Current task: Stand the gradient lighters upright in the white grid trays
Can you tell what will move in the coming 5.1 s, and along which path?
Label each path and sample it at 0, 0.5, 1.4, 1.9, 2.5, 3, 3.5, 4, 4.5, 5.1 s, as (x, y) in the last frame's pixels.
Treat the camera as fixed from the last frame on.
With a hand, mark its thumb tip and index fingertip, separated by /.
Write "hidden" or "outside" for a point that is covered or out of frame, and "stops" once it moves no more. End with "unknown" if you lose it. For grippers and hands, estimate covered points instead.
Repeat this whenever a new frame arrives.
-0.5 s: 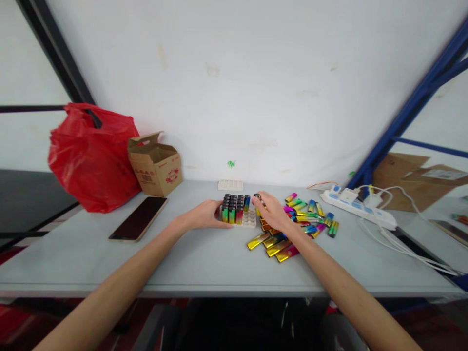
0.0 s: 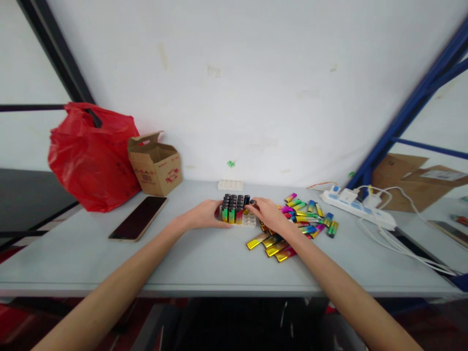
green-gold gradient lighter: (295, 202) (295, 202) (288, 195) (269, 191) (266, 200) (264, 200) (250, 207) stops
right hand: (244, 206)/(249, 210) (243, 209)/(250, 211) (284, 194)/(285, 182) (264, 191)/(262, 193) (256, 196)/(265, 209) (254, 196)/(262, 207) (247, 204)/(255, 213) (245, 210)/(249, 211) (274, 193)/(273, 192) (286, 196)/(280, 184)

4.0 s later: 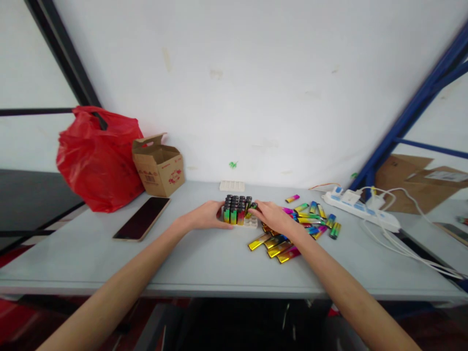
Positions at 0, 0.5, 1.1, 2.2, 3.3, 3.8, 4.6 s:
magenta-gold gradient lighter: (292, 199) (289, 196) (286, 194) (267, 202) (250, 213) stops
right hand: (246, 211)/(251, 212) (275, 194)/(275, 193) (288, 197)/(281, 185) (256, 197)/(268, 209) (249, 207)/(257, 217) (276, 191)/(277, 198) (314, 201)/(315, 206)

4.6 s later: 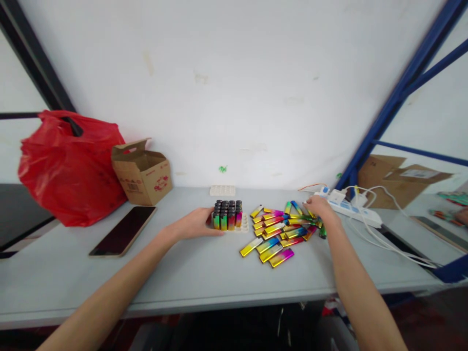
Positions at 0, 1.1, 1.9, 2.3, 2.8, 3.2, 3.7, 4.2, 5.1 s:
silver-gold gradient lighter: (309, 209) (257, 203) (240, 222) (232, 226) stops
blue-gold gradient lighter: (297, 208) (297, 208) (297, 208) (295, 203) (294, 201) (277, 194) (266, 204) (247, 206) (242, 213)
right hand: (303, 202)/(305, 206) (249, 202)/(255, 213) (233, 225)/(243, 226) (279, 195)/(281, 193) (292, 201)/(292, 203) (275, 186)/(274, 192) (262, 192)/(267, 207) (247, 203)/(245, 209) (253, 204)/(251, 204)

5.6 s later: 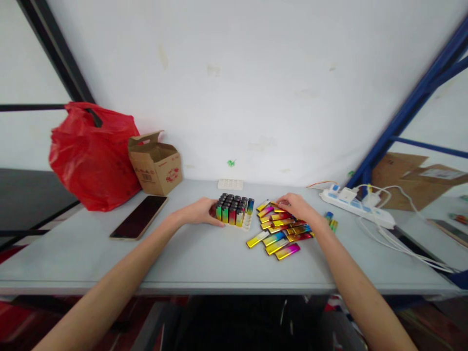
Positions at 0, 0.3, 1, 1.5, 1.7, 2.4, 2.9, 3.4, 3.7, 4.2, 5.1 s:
magenta-gold gradient lighter: (279, 205) (278, 195) (272, 196) (268, 201) (267, 203) (269, 201) (260, 205) (250, 208) stops
green-gold gradient lighter: (294, 204) (294, 204) (294, 204) (294, 204) (294, 204) (294, 204) (294, 204) (294, 204) (293, 197) (293, 189) (266, 199)
right hand: (279, 204)/(276, 204) (279, 195)/(275, 197) (263, 191)/(266, 203) (258, 196)/(267, 209) (257, 198)/(268, 210) (259, 198)/(267, 208) (252, 203)/(260, 214) (246, 211)/(255, 216) (286, 190)/(286, 191) (288, 190)/(287, 193) (265, 189)/(257, 199)

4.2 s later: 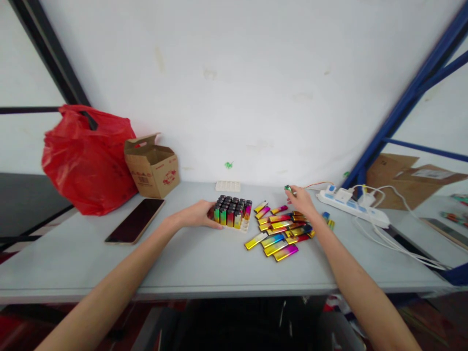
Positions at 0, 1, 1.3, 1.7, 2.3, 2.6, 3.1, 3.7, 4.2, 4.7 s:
green-gold gradient lighter: (290, 190) (264, 201) (254, 210) (248, 213) stops
magenta-gold gradient lighter: (279, 210) (279, 210) (279, 210) (279, 210) (279, 210) (279, 210) (275, 198) (269, 203) (266, 204) (271, 201)
right hand: (286, 191)/(285, 194) (263, 190)/(255, 201) (251, 204)/(255, 208) (246, 214)/(250, 213) (249, 210)/(256, 217) (283, 203)/(277, 199) (275, 198)/(274, 194) (269, 191)/(264, 194) (261, 196)/(257, 202) (259, 196)/(266, 207)

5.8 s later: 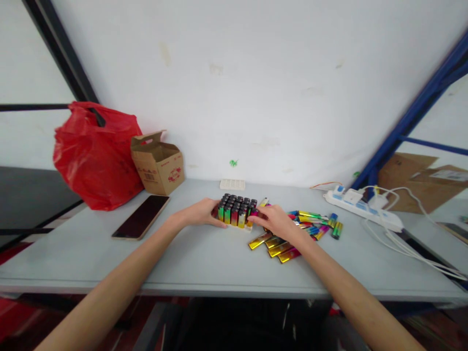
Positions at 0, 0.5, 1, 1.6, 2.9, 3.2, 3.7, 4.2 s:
silver-gold gradient lighter: (263, 203) (263, 203) (262, 207) (273, 200) stops
right hand: (246, 218)/(257, 223) (278, 195)/(278, 200) (266, 212)/(260, 206) (293, 199)/(288, 199) (278, 226)/(278, 207) (279, 223)/(284, 203) (280, 216)/(286, 201) (275, 220)/(270, 219)

